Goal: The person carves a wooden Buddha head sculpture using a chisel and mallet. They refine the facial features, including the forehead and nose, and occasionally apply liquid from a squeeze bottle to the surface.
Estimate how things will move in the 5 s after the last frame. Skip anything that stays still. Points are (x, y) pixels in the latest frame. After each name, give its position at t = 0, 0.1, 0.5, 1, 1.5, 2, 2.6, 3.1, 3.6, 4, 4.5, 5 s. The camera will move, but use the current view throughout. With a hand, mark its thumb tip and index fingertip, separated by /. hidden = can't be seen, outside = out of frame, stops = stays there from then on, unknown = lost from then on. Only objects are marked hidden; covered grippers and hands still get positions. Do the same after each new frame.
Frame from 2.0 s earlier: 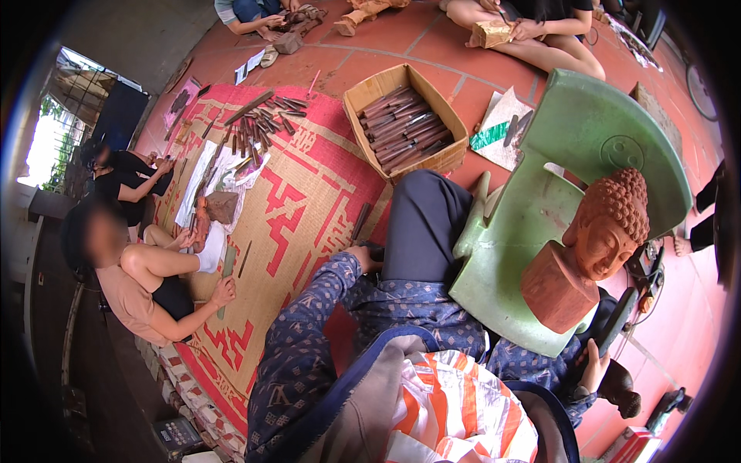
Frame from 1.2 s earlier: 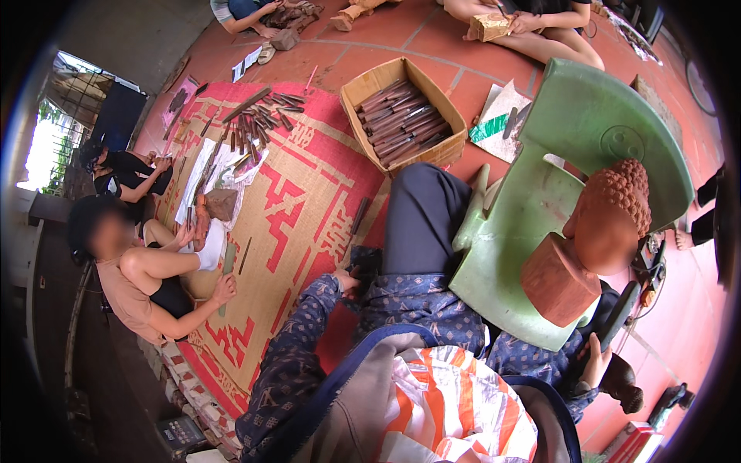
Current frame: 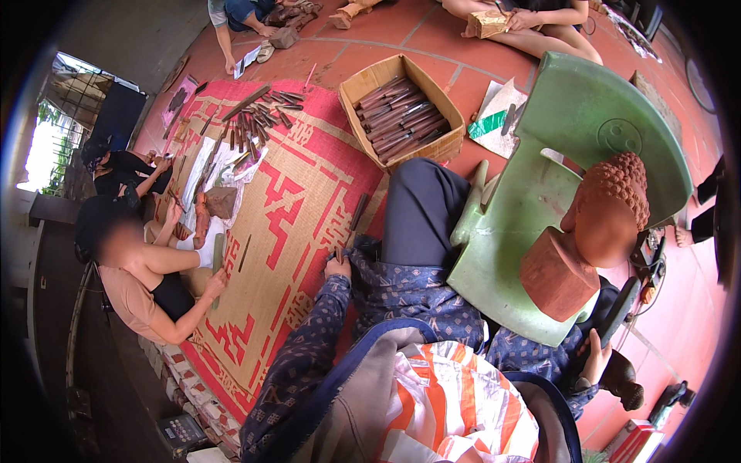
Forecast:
wooden-handled chisel: hidden hidden hidden (362, 219) (358, 225) (567, 136) (717, 174) (624, 342) (627, 341) (644, 337) (648, 324) (649, 321)
flat dark wooden mallet: (615, 316) (615, 316) (616, 315) (622, 314) (626, 306) (628, 306) (614, 312) (621, 312) (625, 452) (638, 441) (655, 434) hidden
left hand: (349, 255)/(340, 257) (355, 249)/(341, 244) (375, 247)/(370, 235) (381, 245)/(381, 236) (376, 235)/(362, 233) (561, 163)/(563, 116) unknown
right hand: (595, 330)/(594, 331) (595, 331)/(594, 332) (595, 330)/(595, 331) (600, 329)/(600, 332) (601, 325)/(601, 332) (600, 326)/(602, 330) (590, 332)/(594, 329) (598, 361)/(606, 353) (629, 390)/(640, 397) (644, 378)/(653, 385) (655, 376)/(662, 384) (662, 386)/(667, 393)

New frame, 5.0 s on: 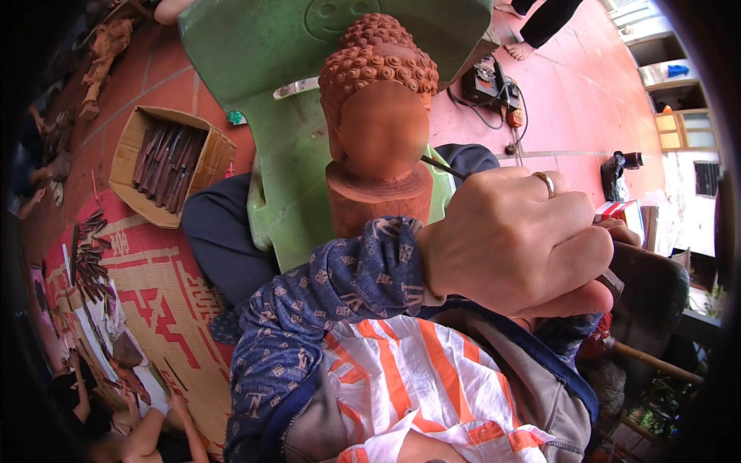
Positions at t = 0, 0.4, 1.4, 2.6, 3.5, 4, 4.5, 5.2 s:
wooden-handled chisel: (519, 213) (510, 216) (513, 197) (356, 261) (182, 228) (190, 237) (191, 228) (190, 230)
flat dark wooden mallet: (646, 295) (636, 299) (644, 287) (530, 199) (450, 232) stops
small white squeeze bottle: hidden hidden hidden hidden outside outside (555, 156) (526, 194)
left hand: (601, 308)/(569, 250) (594, 324)/(562, 256) (601, 279)/(561, 229) (445, 341)/(401, 259) (205, 209)/(194, 222) (195, 221)/(195, 232) (194, 213)/(193, 224) (194, 213)/(192, 223)
right hand: (602, 223)/(616, 227) (612, 236)/(626, 235) (597, 235)/(619, 224) (506, 234)/(516, 213) (457, 39)/(471, 31) outside/(473, 5) (569, 155)/(558, 134) (524, 213)/(533, 165)

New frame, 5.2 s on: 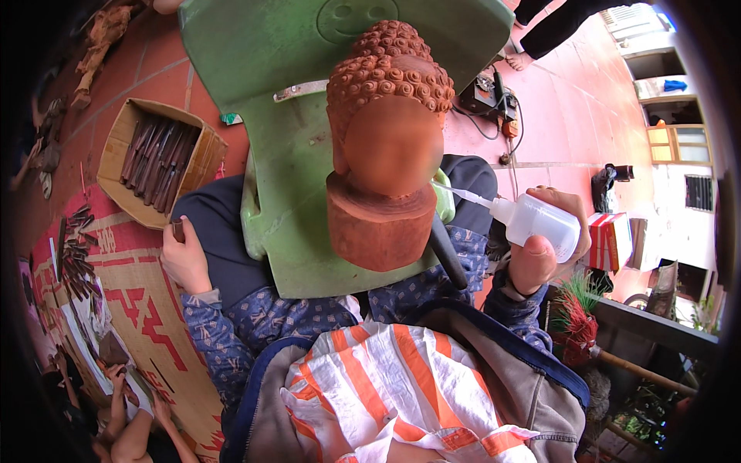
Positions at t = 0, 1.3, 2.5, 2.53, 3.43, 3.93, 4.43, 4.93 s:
small white squeeze bottle: (536, 225) (543, 189) (544, 185) (544, 185) (543, 191) (541, 199) (540, 204) (539, 207)
right hand: (530, 241)/(537, 188) (547, 195)/(535, 164) (543, 190)/(537, 158) (543, 189)/(537, 158) (538, 199)/(534, 164) (528, 205)/(534, 168) (526, 212)/(535, 173) (520, 217)/(533, 175)

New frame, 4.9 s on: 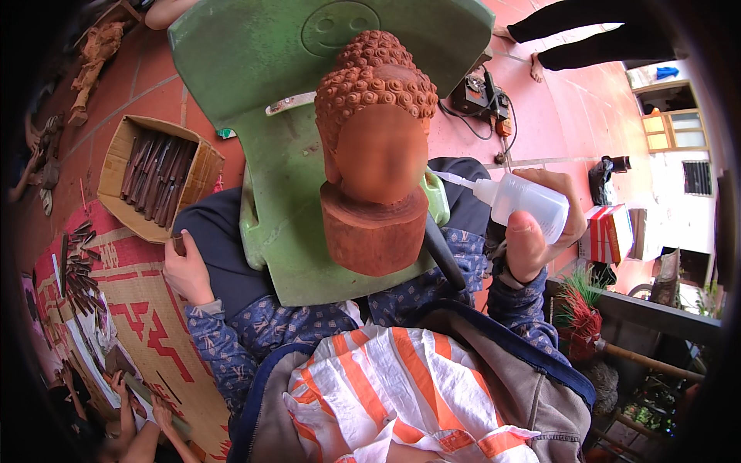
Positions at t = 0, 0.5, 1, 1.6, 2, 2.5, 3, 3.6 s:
small white squeeze bottle: (524, 205) (533, 191) (521, 169) (521, 168) (526, 189) (515, 197) (519, 170) (514, 155)
right hand: (508, 216)/(521, 174) (549, 193)/(523, 171) (525, 165)/(512, 155) (528, 160)/(512, 146) (546, 185)/(517, 175) (534, 188)/(505, 187) (525, 160)/(509, 156) (507, 148)/(503, 144)

